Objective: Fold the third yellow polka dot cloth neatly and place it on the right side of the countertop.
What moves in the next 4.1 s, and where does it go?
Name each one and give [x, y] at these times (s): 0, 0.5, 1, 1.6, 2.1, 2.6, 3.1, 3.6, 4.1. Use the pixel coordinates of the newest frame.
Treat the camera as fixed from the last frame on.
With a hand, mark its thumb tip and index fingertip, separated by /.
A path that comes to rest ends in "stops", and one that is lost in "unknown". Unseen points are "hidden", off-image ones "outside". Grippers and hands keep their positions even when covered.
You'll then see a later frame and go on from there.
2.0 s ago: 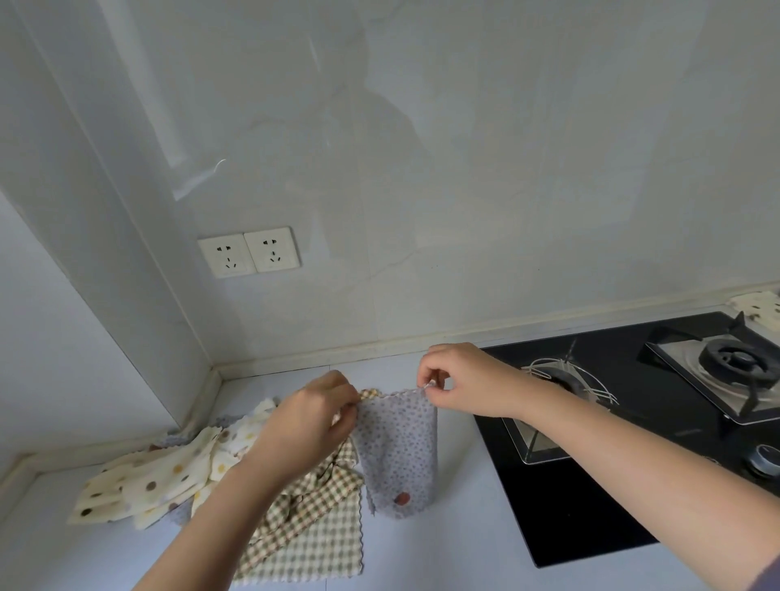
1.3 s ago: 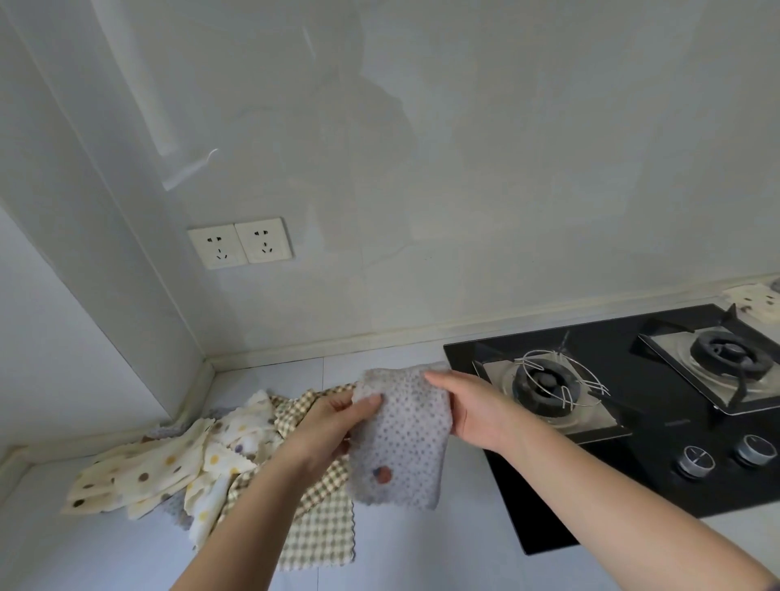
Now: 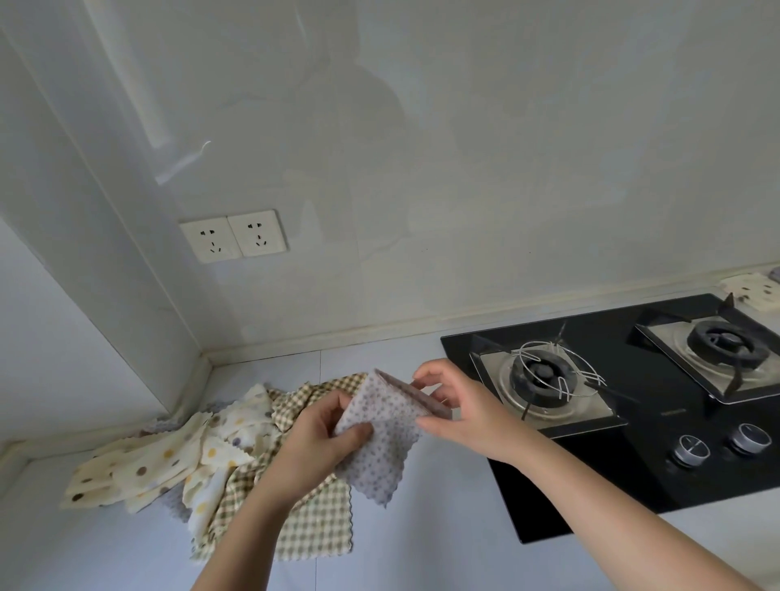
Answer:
gray speckled cloth with red patch: [385, 434] [377, 435] [382, 448] [395, 432] [520, 390] [758, 325] outside outside outside
left hand: [369, 426]/[355, 424] [362, 429]/[355, 395] [359, 438]/[349, 433] [367, 426]/[375, 416] [487, 395]/[480, 391] [721, 311]/[718, 311] outside outside outside
right hand: [416, 423]/[413, 382] [408, 419]/[412, 416] [413, 419]/[417, 421] [431, 396]/[421, 403] [550, 360]/[556, 365] [774, 282]/[763, 276] outside outside outside

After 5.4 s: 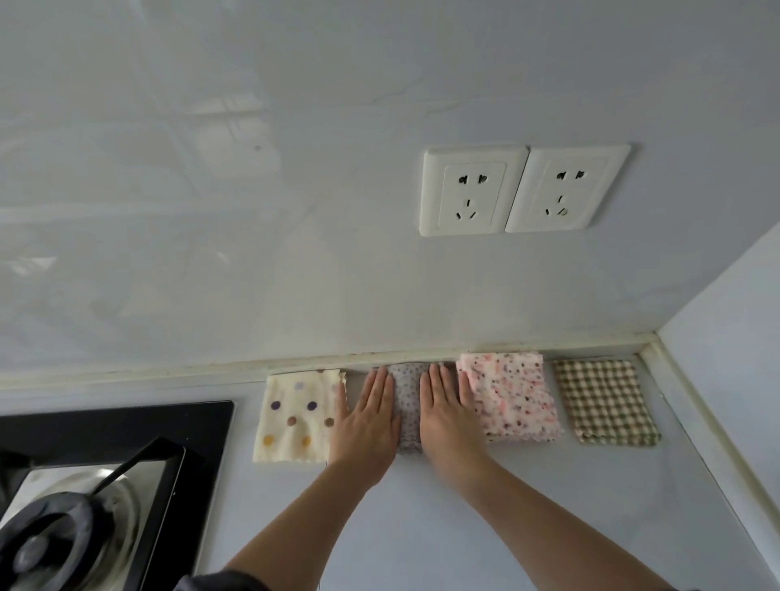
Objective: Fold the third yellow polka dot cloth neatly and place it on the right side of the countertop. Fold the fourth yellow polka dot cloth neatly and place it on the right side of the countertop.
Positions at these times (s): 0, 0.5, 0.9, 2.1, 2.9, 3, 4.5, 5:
left hand: [392, 412]/[381, 382] [300, 515]/[304, 473] outside outside outside outside outside outside
right hand: [431, 418]/[437, 400] [381, 486]/[377, 435] outside outside outside outside outside outside

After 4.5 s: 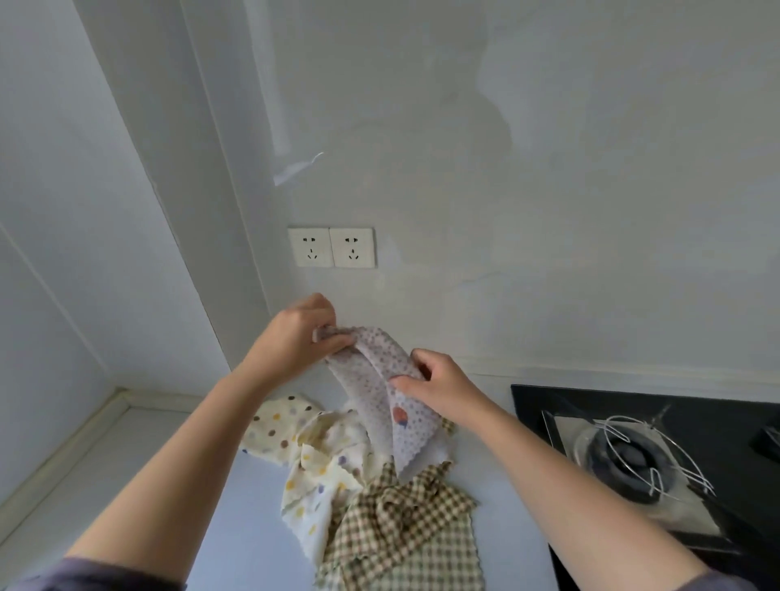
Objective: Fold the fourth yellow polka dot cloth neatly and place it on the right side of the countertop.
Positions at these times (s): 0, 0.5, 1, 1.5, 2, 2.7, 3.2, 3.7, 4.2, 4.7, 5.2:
gray speckled cloth with red patch: [388, 396] [437, 383] [408, 463] [434, 446] [414, 457] [410, 476] [427, 484] [445, 475] [440, 495] [442, 481] [449, 490]
left hand: [349, 338]/[324, 338] [389, 380]/[383, 387] [370, 398]/[372, 410] [371, 417]/[375, 398] [438, 404]/[431, 396] [406, 442]/[405, 426] [423, 426]/[405, 424] [437, 443]/[425, 449] [418, 449]/[418, 452] [401, 426]/[411, 465] [438, 479]/[427, 473]
right hand: [390, 380]/[412, 381] [484, 343]/[473, 348] [455, 426]/[448, 429] [487, 441]/[485, 395] [431, 428]/[433, 422] [455, 420]/[452, 419] [471, 407]/[470, 405] [483, 390]/[461, 402] [466, 451]/[456, 450] [493, 443]/[480, 456] [459, 469]/[449, 419]

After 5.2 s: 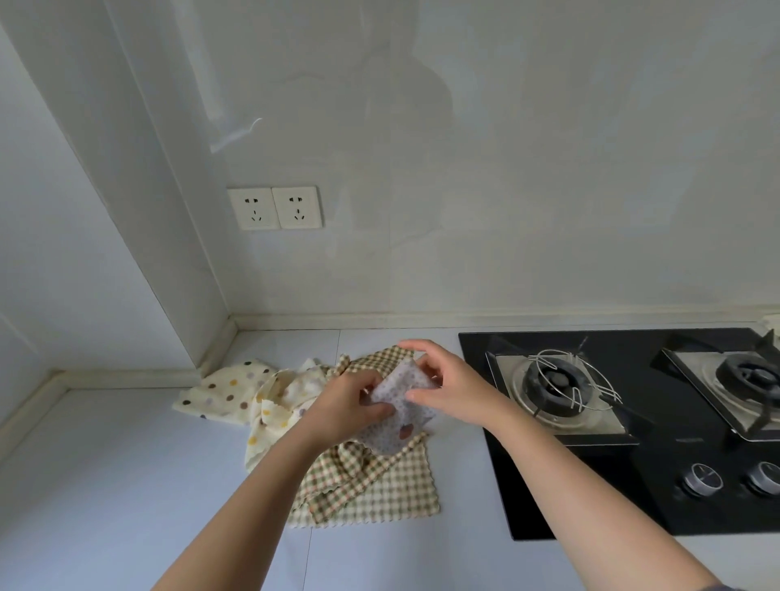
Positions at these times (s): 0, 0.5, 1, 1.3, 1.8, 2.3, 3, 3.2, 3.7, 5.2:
gray speckled cloth with red patch: [397, 409] [397, 434] [394, 438] [396, 425] [390, 405] [414, 390] [479, 386] [536, 389] [728, 413] outside
left hand: [389, 405]/[378, 401] [385, 407]/[379, 398] [378, 421]/[374, 413] [373, 425]/[358, 417] [365, 376]/[360, 385] [410, 380]/[399, 379] [495, 384]/[485, 376] [533, 362]/[528, 375] [745, 358]/[751, 369] outside
right hand: [406, 393]/[396, 352] [420, 403]/[416, 392] [422, 404]/[421, 406] [432, 396]/[432, 400] [423, 380]/[423, 383] [445, 353]/[436, 360] [496, 368]/[489, 364] [571, 364]/[558, 360] outside outside

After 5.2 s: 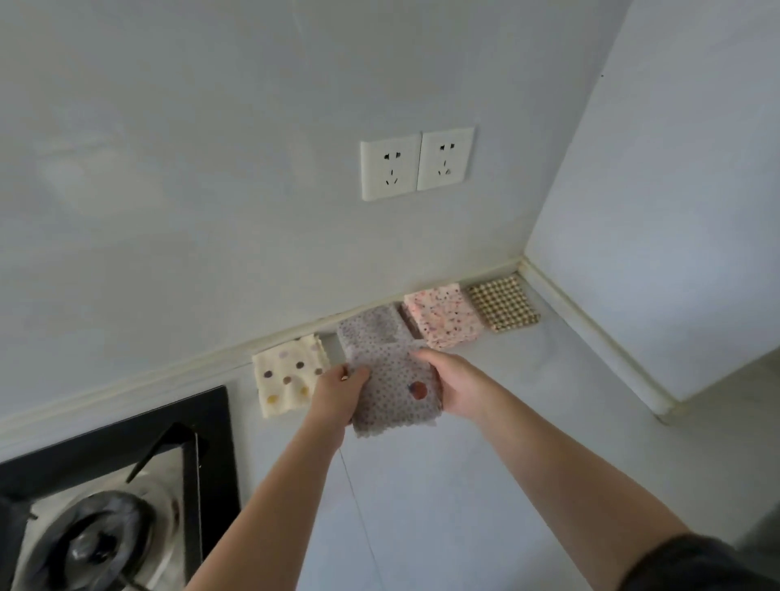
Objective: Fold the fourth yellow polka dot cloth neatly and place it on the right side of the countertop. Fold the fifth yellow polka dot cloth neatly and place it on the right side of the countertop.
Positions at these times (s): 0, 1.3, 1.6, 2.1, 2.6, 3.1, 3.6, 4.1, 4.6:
gray speckled cloth with red patch: [394, 389] [369, 352] [372, 344] [384, 329] [384, 329] [384, 329] hidden hidden hidden
left hand: [366, 368]/[369, 374] [366, 349]/[354, 332] [368, 342]/[353, 321] [258, 517]/[255, 480] outside outside outside outside unknown
right hand: [408, 356]/[402, 367] [388, 342]/[387, 328] [385, 335]/[386, 322] [320, 473]/[320, 437] outside outside outside outside unknown

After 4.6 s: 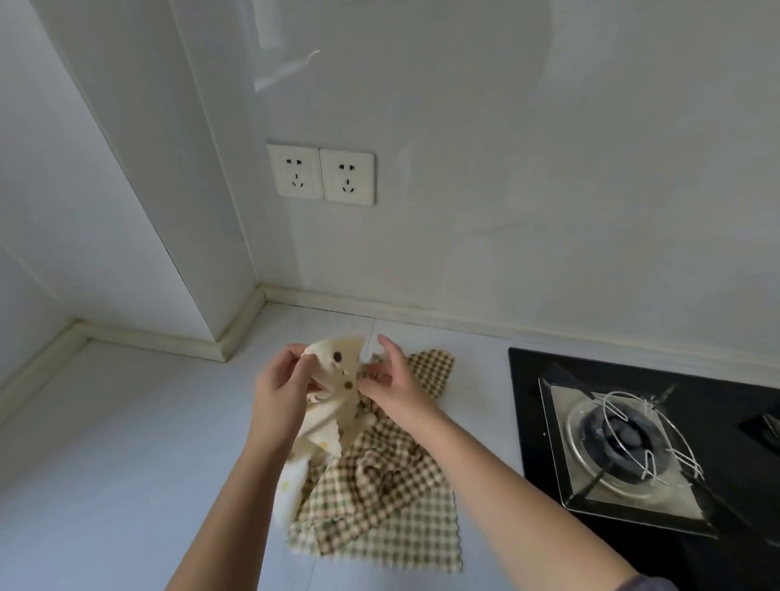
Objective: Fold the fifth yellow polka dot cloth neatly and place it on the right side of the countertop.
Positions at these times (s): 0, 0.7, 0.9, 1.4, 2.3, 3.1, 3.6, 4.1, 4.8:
pale yellow polka dot cloth: [331, 388] [421, 390] [402, 416] [403, 402] [462, 362] [450, 408] [403, 403] [386, 444] [386, 473]
left hand: [312, 359]/[323, 365] [336, 368]/[348, 360] [318, 373]/[341, 360] [310, 368]/[331, 382] [379, 374]/[389, 386] [367, 410]/[375, 387] [321, 384]/[326, 363] [417, 399]/[424, 386] [380, 419]/[375, 425]
right hand: [354, 378]/[369, 339] [464, 349]/[444, 352] [451, 409]/[450, 391] [499, 371]/[495, 381] [492, 331]/[472, 317] [546, 374]/[531, 356] [517, 397]/[510, 376] [412, 423]/[405, 420] [412, 434]/[401, 429]

